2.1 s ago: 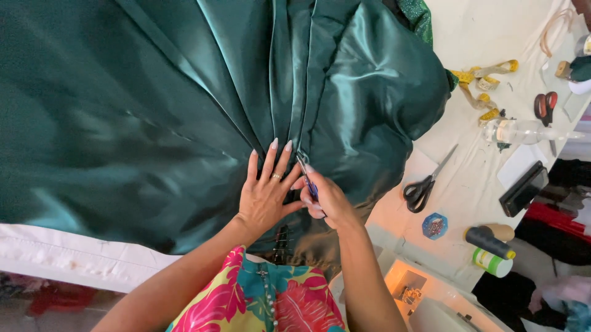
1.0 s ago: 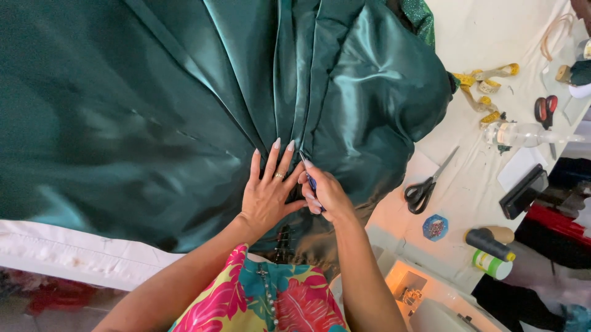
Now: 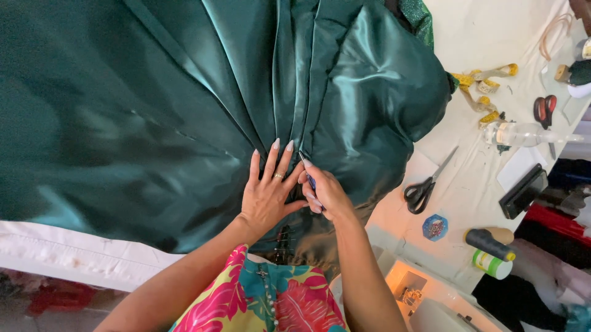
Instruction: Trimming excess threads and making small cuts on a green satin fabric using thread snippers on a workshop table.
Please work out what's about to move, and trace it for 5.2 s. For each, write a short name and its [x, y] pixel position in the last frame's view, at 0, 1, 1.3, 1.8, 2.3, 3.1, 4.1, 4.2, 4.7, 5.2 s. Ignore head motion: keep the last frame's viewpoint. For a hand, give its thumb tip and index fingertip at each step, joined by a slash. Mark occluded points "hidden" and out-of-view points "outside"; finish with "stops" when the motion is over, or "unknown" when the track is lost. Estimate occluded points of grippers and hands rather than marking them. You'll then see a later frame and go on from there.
blue-handled thread snips: [310, 180] [315, 178] [313, 177] [323, 177] [316, 181] [324, 175] [311, 176] [311, 175] [312, 175] [325, 150]
left hand: [308, 204]/[307, 159] [308, 203]/[303, 152] [307, 206]/[303, 153] [313, 205]/[297, 152] [314, 204]/[312, 153] [314, 204]/[306, 151] unknown
right hand: [306, 162]/[299, 181] [311, 159]/[304, 179] [308, 159]/[302, 178] [320, 160]/[312, 180] [312, 165]/[306, 185] [321, 158]/[314, 179] [307, 159]/[302, 179] [307, 158]/[301, 179] [307, 158]/[302, 178] [303, 154]/[319, 152]

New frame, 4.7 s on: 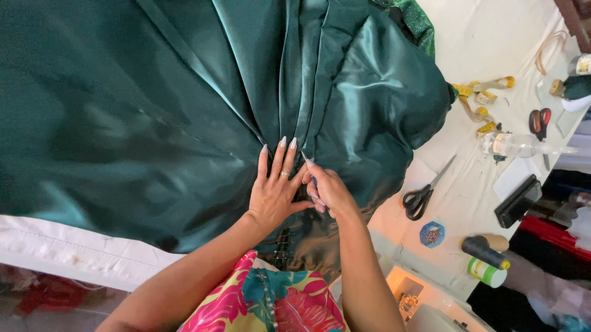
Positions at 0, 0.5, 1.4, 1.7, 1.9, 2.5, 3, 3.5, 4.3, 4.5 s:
blue-handled thread snips: [314, 179] [328, 155] [325, 152] [324, 153] [333, 154] [331, 150] [337, 145] [329, 168] [317, 172] [317, 171]
green satin dress: [237, 120] [237, 120] [245, 117] [247, 116] [247, 116] [247, 113] [247, 108] [254, 110] stops
left hand: [310, 206]/[313, 159] [312, 209]/[311, 164] [296, 153]/[294, 152] [297, 153]/[295, 157] [295, 154]/[294, 157] [296, 155]/[296, 158] [286, 138]/[288, 142] [306, 141]/[309, 134] [297, 141]/[319, 125] [303, 149]/[307, 134]
right hand: [309, 162]/[304, 182] [306, 157]/[321, 156] [316, 155]/[320, 155] [310, 158]/[316, 157] [324, 157]/[326, 160] [319, 155]/[321, 153] [325, 149]/[325, 150] [332, 165]/[313, 179] [322, 157]/[303, 171] [323, 157]/[304, 171]

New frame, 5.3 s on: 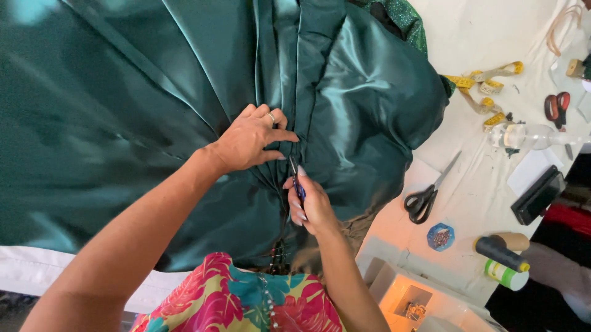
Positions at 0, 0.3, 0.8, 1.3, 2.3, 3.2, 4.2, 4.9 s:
blue-handled thread snips: [298, 184] [298, 183] [298, 183] [298, 183] [298, 182] [298, 180] [316, 147] [328, 144]
left hand: [282, 157]/[297, 139] [283, 157]/[297, 139] [282, 156]/[297, 139] [282, 156]/[297, 139] [283, 157]/[298, 139] [283, 158]/[297, 139] [284, 152]/[281, 152] [274, 153]/[274, 154]
right hand: [301, 169]/[285, 185] [301, 168]/[285, 184] [300, 169]/[286, 185] [301, 169]/[287, 185] [300, 168]/[286, 183] [300, 165]/[286, 181] [301, 152]/[306, 153] [312, 143]/[320, 148]

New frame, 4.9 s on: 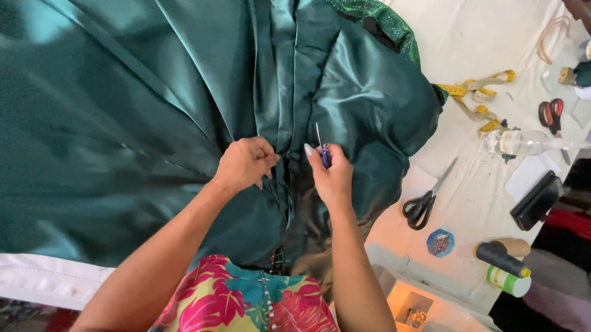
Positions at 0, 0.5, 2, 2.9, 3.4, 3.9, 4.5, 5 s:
blue-handled thread snips: [324, 151] [317, 150] [332, 161] [304, 185] stops
left hand: [272, 160]/[272, 162] [276, 157]/[276, 158] [290, 158]/[288, 150] [288, 164]/[291, 145] [287, 164]/[282, 155] [286, 164]/[291, 152] [286, 165]/[283, 149] [286, 164]/[290, 149]
right hand: [309, 151]/[317, 156] [306, 152]/[310, 158] [322, 162]/[315, 169] [310, 174]/[292, 191] [311, 173]/[292, 190] [302, 172]/[286, 187] [307, 170]/[292, 186] [304, 172]/[292, 188]

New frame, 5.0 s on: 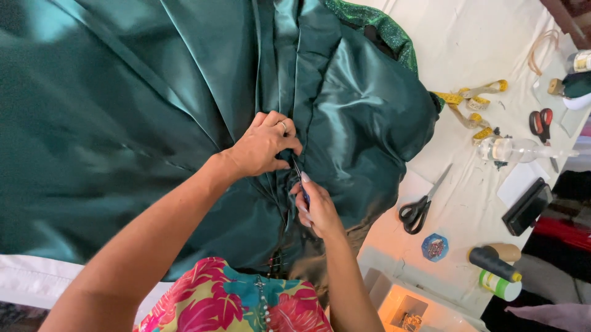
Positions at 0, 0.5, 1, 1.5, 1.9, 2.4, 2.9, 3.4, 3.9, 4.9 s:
left hand: [287, 167]/[292, 153] [294, 152]/[293, 154] stops

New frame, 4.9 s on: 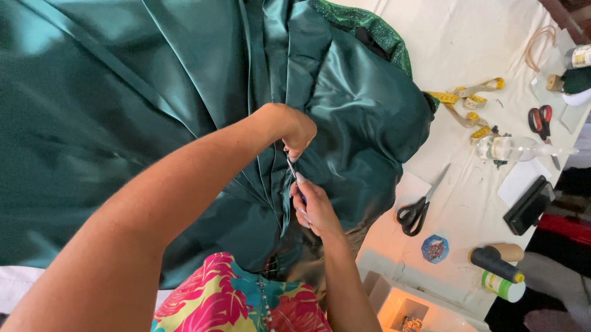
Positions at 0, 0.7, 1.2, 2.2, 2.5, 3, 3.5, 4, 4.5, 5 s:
blue-handled thread snips: [298, 185] [309, 164] [313, 161] [321, 164] [322, 178] [301, 194] [292, 186] stops
left hand: [291, 157]/[290, 155] [273, 165]/[268, 165] [271, 160]/[264, 162] [271, 162]/[268, 152] [282, 178]/[281, 168] [289, 194]/[287, 166] [296, 198]/[290, 173] stops
right hand: [300, 176]/[291, 193] [286, 166]/[299, 165] [306, 160]/[307, 162] [305, 164]/[309, 167] [319, 178]/[307, 187] [307, 190]/[287, 201] [294, 172]/[280, 193] [289, 166]/[279, 186] stops

